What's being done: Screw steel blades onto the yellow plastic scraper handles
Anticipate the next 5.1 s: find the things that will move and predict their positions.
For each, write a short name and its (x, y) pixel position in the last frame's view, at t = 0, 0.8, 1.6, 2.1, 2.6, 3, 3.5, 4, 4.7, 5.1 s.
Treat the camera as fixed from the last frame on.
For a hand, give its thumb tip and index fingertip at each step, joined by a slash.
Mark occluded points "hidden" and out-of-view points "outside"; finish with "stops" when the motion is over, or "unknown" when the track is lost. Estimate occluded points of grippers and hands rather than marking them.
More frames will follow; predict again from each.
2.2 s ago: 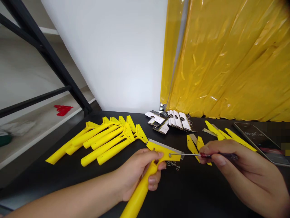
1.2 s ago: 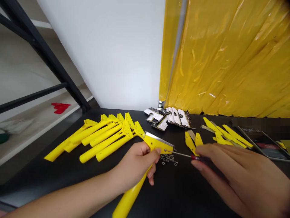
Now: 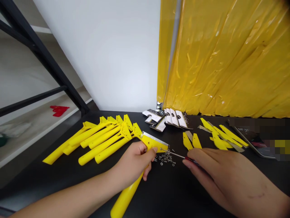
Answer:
yellow scraper with steel blade: (140, 170) (139, 170) (139, 169) (139, 169) (138, 168) (138, 168) (137, 157) (140, 154) (139, 159) (153, 176)
red-handled screwdriver: (188, 159) (185, 157) (185, 157) (185, 158) (185, 158) (186, 158) (188, 147) (179, 158) (187, 141) (193, 144)
left hand: (160, 147)/(153, 160) (159, 148)/(152, 161) (159, 149)/(152, 161) (158, 149)/(151, 161) (158, 147)/(151, 158) (157, 148)/(151, 158) (148, 133)/(150, 139) (152, 132)/(151, 137) (157, 138)/(159, 149) (172, 159)/(172, 171)
right hand: (189, 159)/(195, 168) (189, 158)/(187, 161) (189, 160)/(194, 169) (188, 160)/(195, 170) (187, 160)/(195, 170) (182, 158)/(188, 168) (191, 149)/(187, 151) (184, 156)/(169, 150) (179, 144)/(181, 148) (178, 149)/(175, 154)

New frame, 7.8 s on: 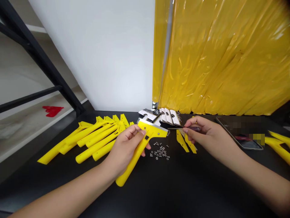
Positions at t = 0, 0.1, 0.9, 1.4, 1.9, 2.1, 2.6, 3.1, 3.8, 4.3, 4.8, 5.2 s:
yellow scraper with steel blade: (139, 151) (139, 151) (139, 151) (139, 151) (143, 162) (148, 169) (149, 170) (143, 165) (140, 160) stops
red-handled screwdriver: (188, 128) (187, 131) (186, 128) (186, 134) (200, 138) (192, 149) (185, 152) (181, 150) (177, 146) (177, 147) stops
left hand: (148, 130)/(145, 136) (148, 130)/(144, 136) (149, 130)/(145, 136) (148, 130)/(145, 136) (155, 140)/(153, 144) (162, 149)/(159, 152) (162, 150)/(159, 153) (158, 143)/(153, 146) (156, 139)/(150, 141) (156, 140)/(150, 142) stops
right hand: (183, 129)/(185, 129) (183, 127)/(186, 130) (182, 132)/(183, 136) (181, 134)/(181, 138) (203, 139)/(201, 137) (197, 154)/(192, 152) (191, 157)/(187, 159) (184, 152)/(185, 155) (179, 151)/(181, 150) (178, 150)/(180, 152) (176, 151)/(177, 151) (176, 150)/(173, 148)

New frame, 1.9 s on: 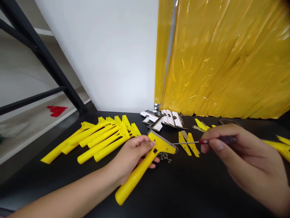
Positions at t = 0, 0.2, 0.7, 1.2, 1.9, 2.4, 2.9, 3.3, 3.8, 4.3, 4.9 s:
yellow scraper with steel blade: (145, 164) (149, 171) (150, 172) (144, 167) (142, 162) stops
red-handled screwdriver: (204, 142) (195, 153) (188, 156) (183, 153) (180, 149) (180, 150) (178, 149) (177, 150) (178, 147) (176, 148) (178, 150)
left hand: (157, 142)/(155, 146) (164, 152)/(160, 154) (164, 153)/(161, 156) (160, 145)/(154, 148) (157, 141)/(152, 143) (157, 142)/(152, 144) (156, 141)/(151, 144) (155, 141)/(151, 146) (154, 140)/(150, 145) (153, 140)/(149, 144) (152, 142)/(151, 145)
right hand: (207, 143)/(204, 141) (200, 158)/(195, 156) (195, 161)/(190, 163) (186, 156)/(187, 159) (181, 154)/(183, 153) (180, 153)/(182, 155) (178, 154)/(179, 154) (178, 153)/(175, 151) (179, 151)/(178, 148) (177, 153)/(174, 153) (178, 145)/(175, 163)

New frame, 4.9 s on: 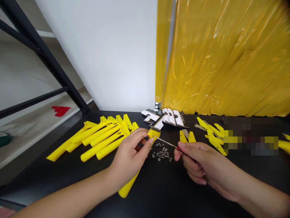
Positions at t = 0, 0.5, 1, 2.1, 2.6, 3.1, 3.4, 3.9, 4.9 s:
yellow scraper with steel blade: (140, 160) (140, 161) (140, 160) (211, 169) (236, 166) (264, 164) (281, 163) stops
red-handled screwdriver: (179, 148) (178, 150) (177, 149) (223, 173) (208, 151) (199, 138) (196, 132) (192, 132) (201, 132)
yellow scraper handle: (117, 144) (117, 144) (117, 144) (117, 144) (117, 144) (118, 137) (120, 136) (129, 140) (133, 162)
yellow plastic clamp plate: (192, 137) (192, 137) (192, 137) (192, 137) (192, 137) (192, 137) (192, 137) (198, 148) (199, 132)
left hand: (153, 140)/(152, 144) (152, 140)/(150, 145) (151, 139)/(149, 143) (161, 168)/(168, 158) (116, 151)/(118, 137) (128, 140)/(130, 131) (136, 135)/(135, 132) (146, 134)/(147, 116) (165, 151)/(158, 157)
right hand: (178, 144)/(176, 161) (175, 152)/(179, 160) (174, 150)/(179, 162) (203, 180)/(208, 182) unknown

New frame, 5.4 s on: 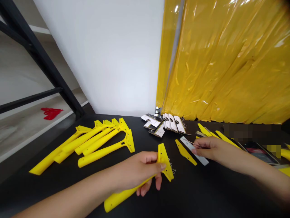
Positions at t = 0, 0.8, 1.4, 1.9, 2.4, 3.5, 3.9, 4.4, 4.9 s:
red-handled screwdriver: (199, 145) (181, 164) (180, 172) (195, 155) (207, 142) (186, 169) (184, 168) (183, 166) (181, 170)
yellow scraper handle: (139, 183) (144, 194) (143, 201) (141, 187) (141, 190) (142, 197) (142, 199) stops
steel blade: (195, 151) (179, 171) (178, 178) (167, 163) (170, 167) (165, 155) (171, 171) (171, 174) (177, 174)
yellow plastic clamp plate: (206, 143) (208, 146) (208, 146) (205, 147) (201, 149) (176, 176) (175, 178) (174, 174) (172, 178)
left hand: (170, 164)/(163, 172) (178, 171)/(176, 183) (181, 172)/(173, 193) (168, 157)/(165, 175) (171, 162)/(166, 184) (173, 170)/(172, 185) (176, 178)/(173, 190) (178, 180)/(176, 185) (178, 177)/(168, 195)
right hand: (191, 151)/(200, 156) (174, 171)/(184, 178) (171, 183)/(174, 186) unknown

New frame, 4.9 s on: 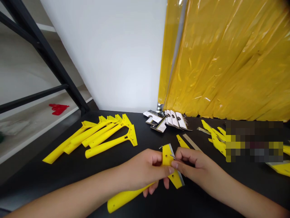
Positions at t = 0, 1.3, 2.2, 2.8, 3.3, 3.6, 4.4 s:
red-handled screwdriver: (181, 162) (191, 148) (181, 161) (189, 146) (190, 154) (189, 154) (187, 151)
yellow scraper handle: (145, 186) (147, 171) (142, 172) (145, 179) (146, 176) (146, 177) (142, 171)
steel blade: (177, 165) (171, 138) (160, 135) (166, 139) (164, 137) (165, 138) (158, 132)
yellow plastic clamp plate: (172, 167) (170, 144) (158, 141) (164, 146) (163, 142) (164, 144) (157, 137)
left hand: (178, 167)/(168, 183) (170, 149)/(170, 142) (164, 141)/(159, 156) (167, 147)/(163, 165) (167, 144)/(164, 160) (168, 146)/(163, 163) (161, 138)/(156, 156)
right hand: (170, 161)/(180, 171) (180, 150)/(184, 157) (182, 158)/(169, 156) (176, 148)/(178, 154) (183, 149)/(184, 155) (184, 150)/(185, 158) (182, 153)/(181, 155)

